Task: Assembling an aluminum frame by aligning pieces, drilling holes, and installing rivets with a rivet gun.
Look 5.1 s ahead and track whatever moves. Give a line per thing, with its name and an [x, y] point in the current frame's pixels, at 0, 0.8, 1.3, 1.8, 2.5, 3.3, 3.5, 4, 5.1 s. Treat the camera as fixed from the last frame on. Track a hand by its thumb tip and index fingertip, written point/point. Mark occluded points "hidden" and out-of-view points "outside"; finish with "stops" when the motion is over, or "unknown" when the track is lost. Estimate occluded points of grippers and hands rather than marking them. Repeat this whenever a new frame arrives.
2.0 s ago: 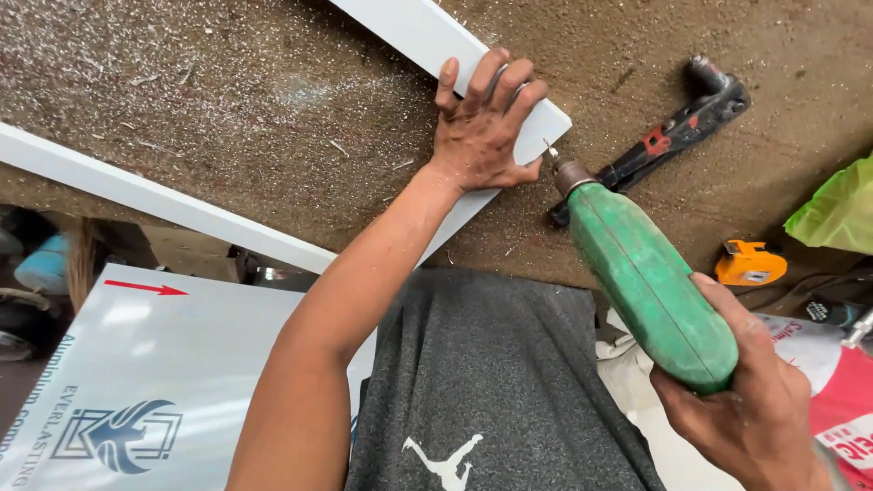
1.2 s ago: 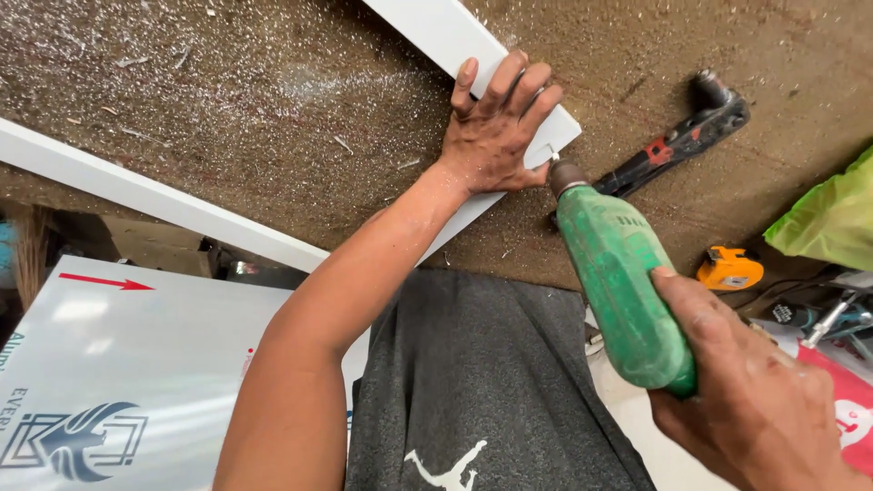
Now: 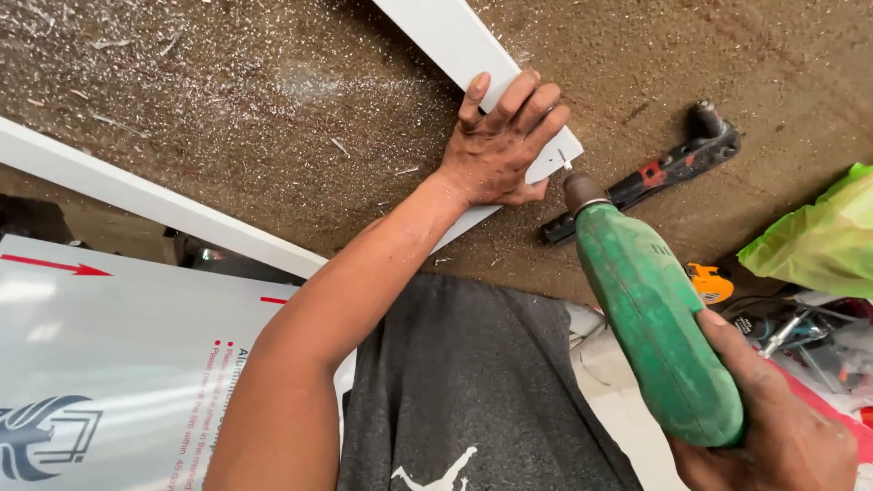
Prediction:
green electric drill: [649, 311] [610, 301] [616, 297] [697, 306] outside stops
black and red rivet gun: [653, 173] [653, 173] [653, 173] [653, 173] [684, 164] [559, 313] [587, 351] [578, 354] [640, 240]
white three-sided aluminum frame: [467, 224] [470, 221] [469, 222] [469, 226] [437, 219] stops
silver blind rivet: hidden hidden hidden hidden hidden [781, 208] [785, 395] [701, 301] [618, 132]
left hand: [545, 182]/[555, 110] [555, 179]/[557, 108] [561, 183]/[557, 110] [553, 181]/[561, 113] [635, 219]/[650, 168] [578, 403]/[555, 330] [597, 435]/[573, 369] [588, 438]/[559, 361] [591, 252]/[564, 155]
right hand: [668, 376]/[712, 313] [646, 439]/[659, 308] [650, 434]/[665, 299] [730, 404]/[779, 308] outside [779, 246]/[757, 159] [832, 389]/[836, 381] [716, 396]/[791, 370] [655, 260]/[636, 213]

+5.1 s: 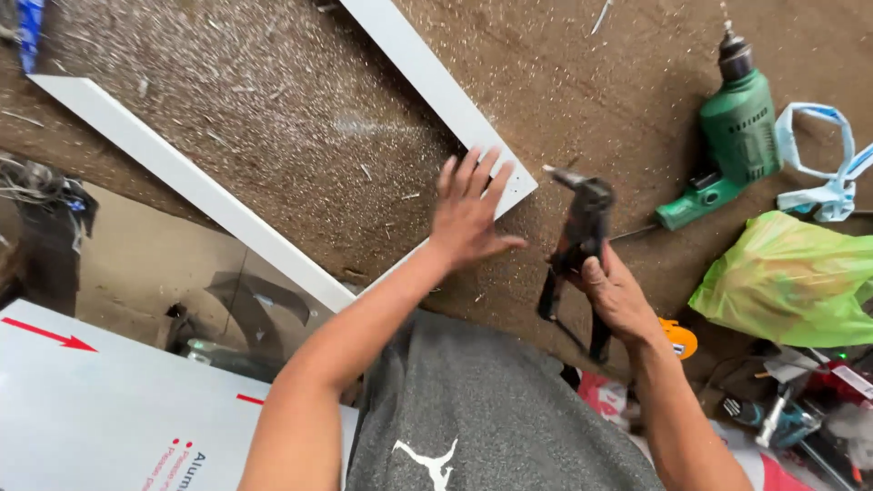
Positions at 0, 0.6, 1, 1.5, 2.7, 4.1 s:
black and red rivet gun: [578, 252] [552, 246] [549, 245] [537, 238] [537, 247] [414, 160]
white three-sided aluminum frame: [416, 256] [467, 239] [467, 237] [466, 243] [460, 246] [431, 242]
left hand: [535, 241]/[508, 167] [511, 194]/[515, 159] [508, 194]/[515, 155] [516, 206]/[515, 156] [510, 192]/[518, 155] [446, 229]/[434, 225]
right hand: [588, 259]/[573, 233] [559, 245]/[552, 237] [547, 246]/[544, 233] [518, 233]/[535, 235] [520, 267]/[534, 255] outside

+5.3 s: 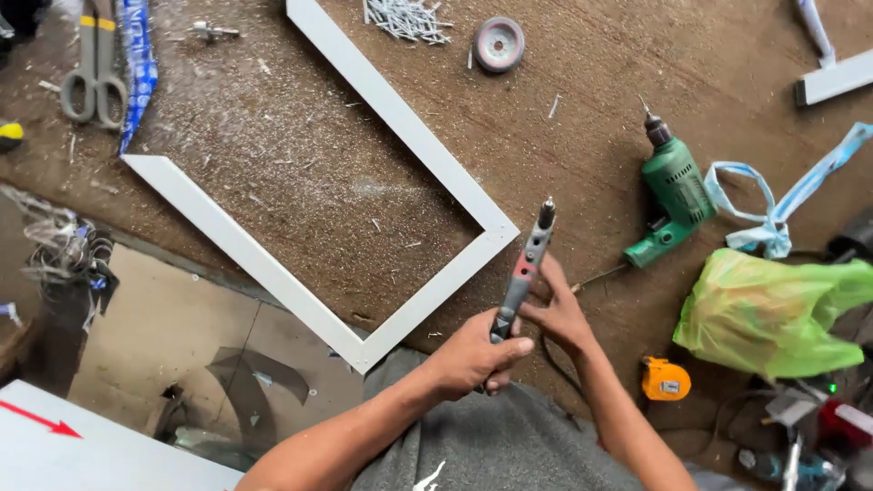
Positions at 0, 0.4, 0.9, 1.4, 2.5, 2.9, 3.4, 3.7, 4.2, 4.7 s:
black and red rivet gun: [522, 277] [575, 294] [546, 306] [535, 292] [517, 289] [518, 295] [529, 287] [531, 299] [530, 294] [528, 288]
white three-sided aluminum frame: [434, 295] [434, 295] [468, 277] [468, 270] [446, 270] [450, 274] [462, 275] [462, 279] stops
silver blind rivet: [550, 200] [547, 225] [514, 245] hidden hidden hidden hidden hidden hidden hidden
left hand: [529, 341]/[518, 337] [519, 272]/[491, 222] [508, 241]/[501, 210] [516, 241]/[502, 210] [492, 221]/[498, 206] [499, 231]/[498, 205] [507, 249]/[501, 209] [513, 247]/[504, 207] [516, 247]/[502, 208] [506, 248]/[504, 206]
right hand: [517, 295]/[528, 247] [582, 291]/[562, 285] [549, 300]/[542, 298] [521, 281]/[529, 293] [486, 294]/[528, 248] [495, 295]/[511, 291] [504, 291]/[531, 284] [522, 318]/[515, 291] [543, 336]/[542, 297] [507, 293]/[538, 308]

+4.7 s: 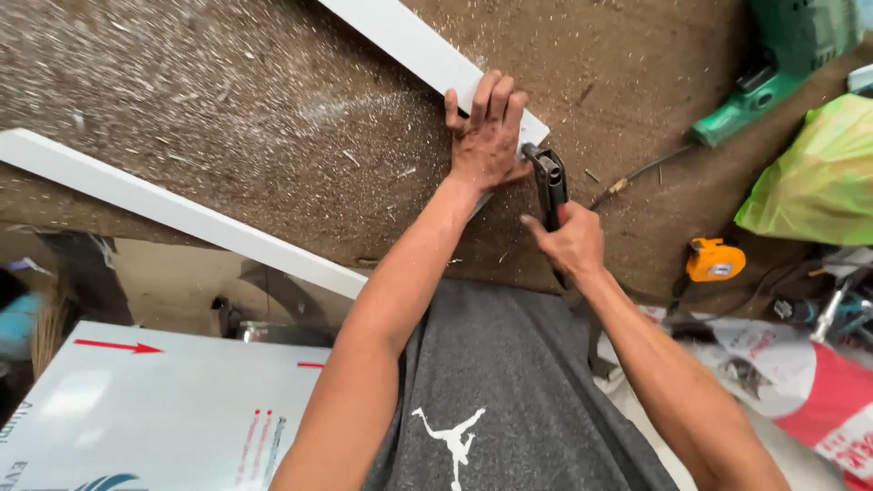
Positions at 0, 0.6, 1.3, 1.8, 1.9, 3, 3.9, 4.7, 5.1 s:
black and red rivet gun: [552, 202] [676, 79] stops
white three-sided aluminum frame: [477, 207] [445, 182] outside [74, 24] outside [40, 6] outside [46, 36] [46, 36]
black corner connector: hidden hidden hidden hidden [572, 67] [585, 10] [608, 36] [625, 155] [208, 91]
left hand: [521, 152]/[517, 100] [462, 250]/[436, 222] outside outside/[37, 8] outside [500, 64]/outside [535, 17]/outside [508, 95]/[511, 20] outside
right hand: [527, 216]/[567, 232] [656, 201]/[698, 168] [654, 217]/[738, 145] [521, 76]/outside [533, 139]/[555, 98] [571, 31]/outside [627, 36]/[600, 71] [616, 170]/[611, 179] [217, 109]/[235, 88]

